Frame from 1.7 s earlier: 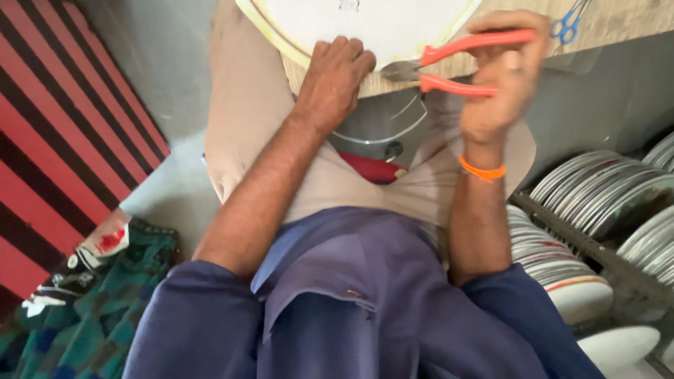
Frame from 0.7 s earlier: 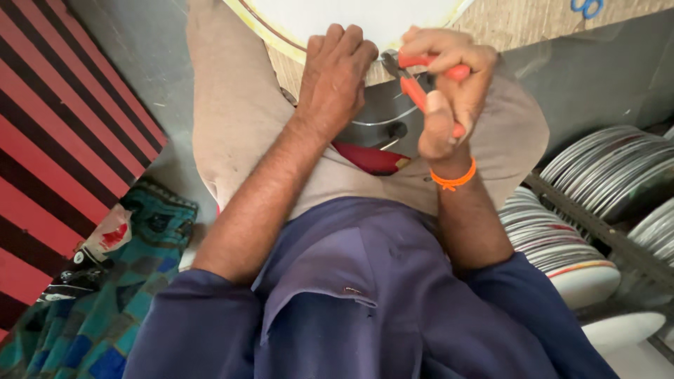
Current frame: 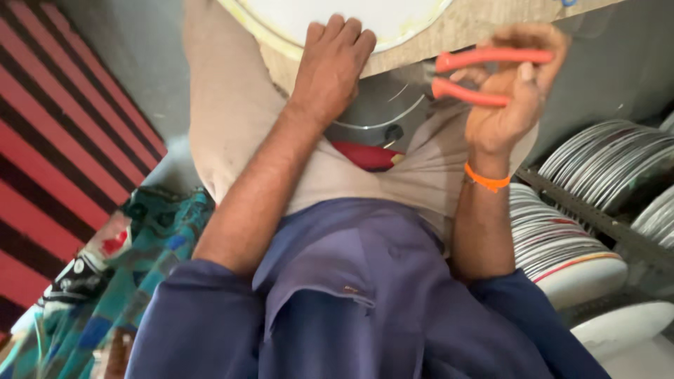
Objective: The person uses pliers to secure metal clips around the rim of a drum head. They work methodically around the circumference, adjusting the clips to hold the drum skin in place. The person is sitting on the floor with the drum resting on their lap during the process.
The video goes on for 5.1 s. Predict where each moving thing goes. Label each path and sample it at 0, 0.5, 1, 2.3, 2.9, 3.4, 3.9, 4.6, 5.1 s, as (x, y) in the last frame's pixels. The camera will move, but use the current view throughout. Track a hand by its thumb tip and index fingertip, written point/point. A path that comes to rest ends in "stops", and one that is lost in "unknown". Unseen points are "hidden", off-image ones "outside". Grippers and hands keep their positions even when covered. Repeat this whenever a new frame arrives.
red-handled pliers: (459, 76) (440, 65) (432, 46) (459, 68) (438, 48) (421, 45) (490, 73) (465, 74) (453, 59)
round white drum head: (337, 11) (330, 14) (329, 5) (321, 8) (323, 7) (321, 10) (337, 13) (313, 17) (305, 20)
left hand: (354, 60)/(366, 47) (375, 51)/(374, 44) (368, 51)/(386, 36) (379, 45)/(377, 39) (380, 41)/(379, 35) (377, 52)/(382, 44) (375, 55)/(381, 51) (390, 46)/(375, 44) (387, 41)/(373, 25)
right hand: (522, 67)/(522, 35) (476, 92)/(493, 46) (458, 71)/(463, 31) (503, 96)/(519, 57) (458, 69)/(459, 48) (439, 33)/(428, 38) (546, 61)/(554, 30) (508, 98)/(517, 65) (487, 88)/(496, 53)

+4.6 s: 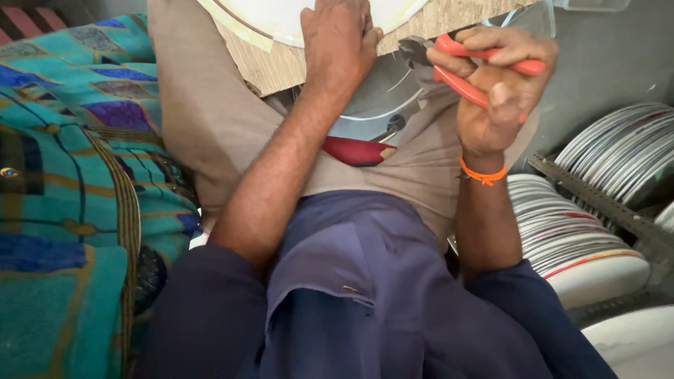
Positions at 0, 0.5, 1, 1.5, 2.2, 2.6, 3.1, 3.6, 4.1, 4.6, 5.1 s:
red-handled pliers: (451, 62) (437, 47) (423, 39) (413, 29) (409, 62) (402, 38) (400, 1) (406, 55) (389, 32) (403, 55) (394, 40)
round white drum head: (297, 8) (290, 12) (288, 14) (297, 7) (305, 8) (300, 4) outside (300, 7) (308, 3) (320, 9) outside
left hand: (379, 35)/(363, 33) (376, 29)/(361, 14) (377, 30)/(359, 17) (372, 33)/(373, 29) (365, 33)/(369, 32) (368, 34)/(369, 28) (364, 45)/(368, 38) (358, 38)/(359, 34) (361, 46)/(362, 40) stops
right hand: (496, 85)/(506, 50) (473, 76)/(483, 38) (440, 51)/(432, 37) (434, 52)/outside (426, 104)/(447, 78) (414, 41)/(414, 30) outside (424, 76)/(439, 40) (390, 9)/(393, 10) (407, 76)/(425, 26) (376, 30)/(373, 17)

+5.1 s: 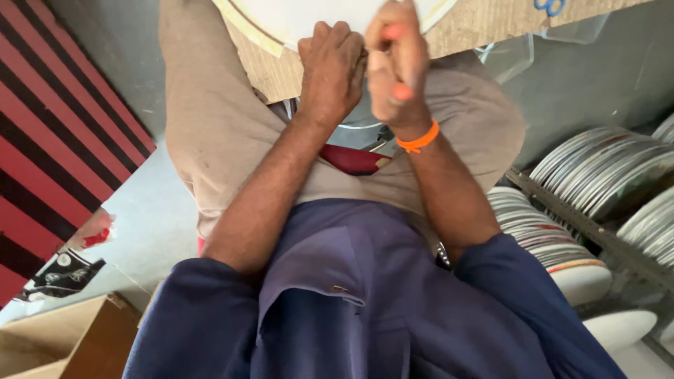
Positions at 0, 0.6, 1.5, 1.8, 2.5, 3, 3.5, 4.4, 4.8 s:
red-handled pliers: (396, 57) (466, 64) (434, 65) (422, 60) (426, 30) (459, 74) (473, 64) (435, 46) (425, 47)
round white drum head: (329, 13) (322, 7) (316, 18) (315, 17) (315, 9) (318, 15) (307, 15) (310, 19) outside
left hand: (362, 59)/(360, 56) (363, 59)/(368, 48) (369, 53)/(375, 44) (370, 54)/(375, 46) (372, 54)/(374, 47) (368, 56)/(374, 48) (380, 50)/(379, 41) (374, 59)/(381, 47) (377, 64)/(381, 57)
right hand: (380, 48)/(377, 35) (500, 72)/(519, 39) (452, 89)/(465, 59) (436, 73)/(438, 50) (460, 6)/outside (521, 60)/(511, 44) (534, 73)/(531, 47) (440, 35)/(432, 26) (431, 45)/(425, 18)

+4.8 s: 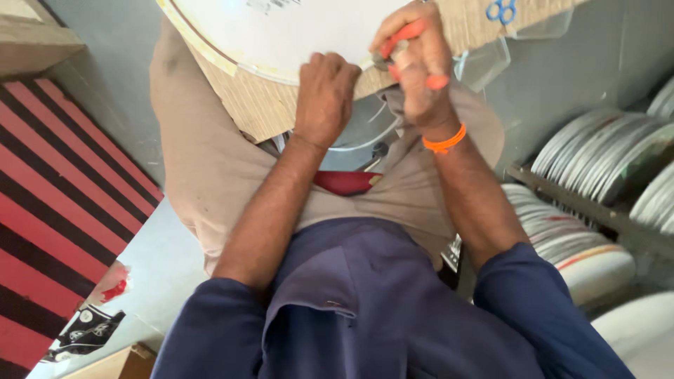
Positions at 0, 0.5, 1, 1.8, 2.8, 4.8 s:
red-handled pliers: (396, 59) (369, 91) (454, 70) outside outside outside
round white drum head: (290, 23) outside outside outside outside outside
left hand: (355, 78)/(357, 71) (358, 86)/(351, 68) (323, 75)/(325, 66) (373, 57)/(372, 57) (365, 76)/(367, 50) (364, 67)/(357, 61)
right hand: (400, 59)/(390, 35) (359, 85)/(355, 70) (510, 57)/(493, 40) (454, 53)/(459, 8) (381, 63)/(374, 62) outside

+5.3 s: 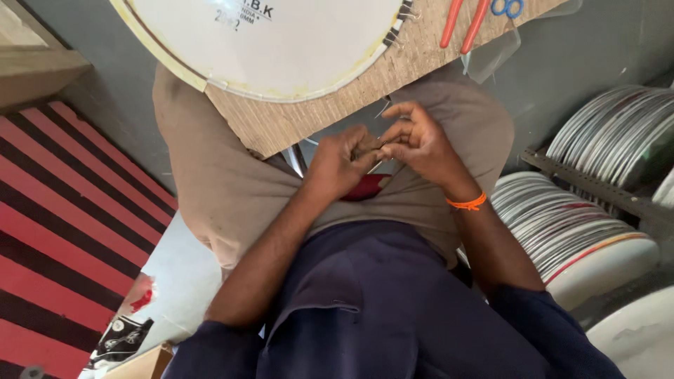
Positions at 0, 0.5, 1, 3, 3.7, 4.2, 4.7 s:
round white drum head: (261, 25) (261, 25) (277, 58) outside outside (298, 60) (260, 77)
black binder clip: (379, 148) (381, 138) (376, 67) (373, 52) stops
black binder clip: hidden hidden hidden hidden (359, 150) (349, 78) (332, 67)
left hand: (380, 157)/(367, 151) (375, 141)/(370, 137) (354, 86)/(352, 79) (358, 127)/(348, 104) (363, 156)/(355, 143) (336, 80)/(338, 72) (332, 76)/(330, 72)
right hand: (387, 149)/(388, 118) (391, 146)/(392, 121) (404, 70)/(394, 69) outside (379, 158)/(367, 127) (373, 80)/(371, 79) (367, 72)/(359, 69)

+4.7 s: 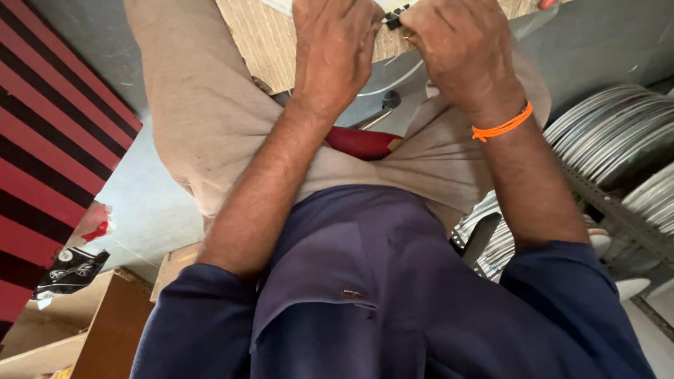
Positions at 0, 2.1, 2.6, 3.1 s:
round white drum head: (284, 3) outside stops
black binder clip: (395, 18) (423, 18) stops
left hand: (376, 25)/(377, 19) (366, 50)/(374, 39) (367, 48)/(377, 35) (354, 48)/(354, 26)

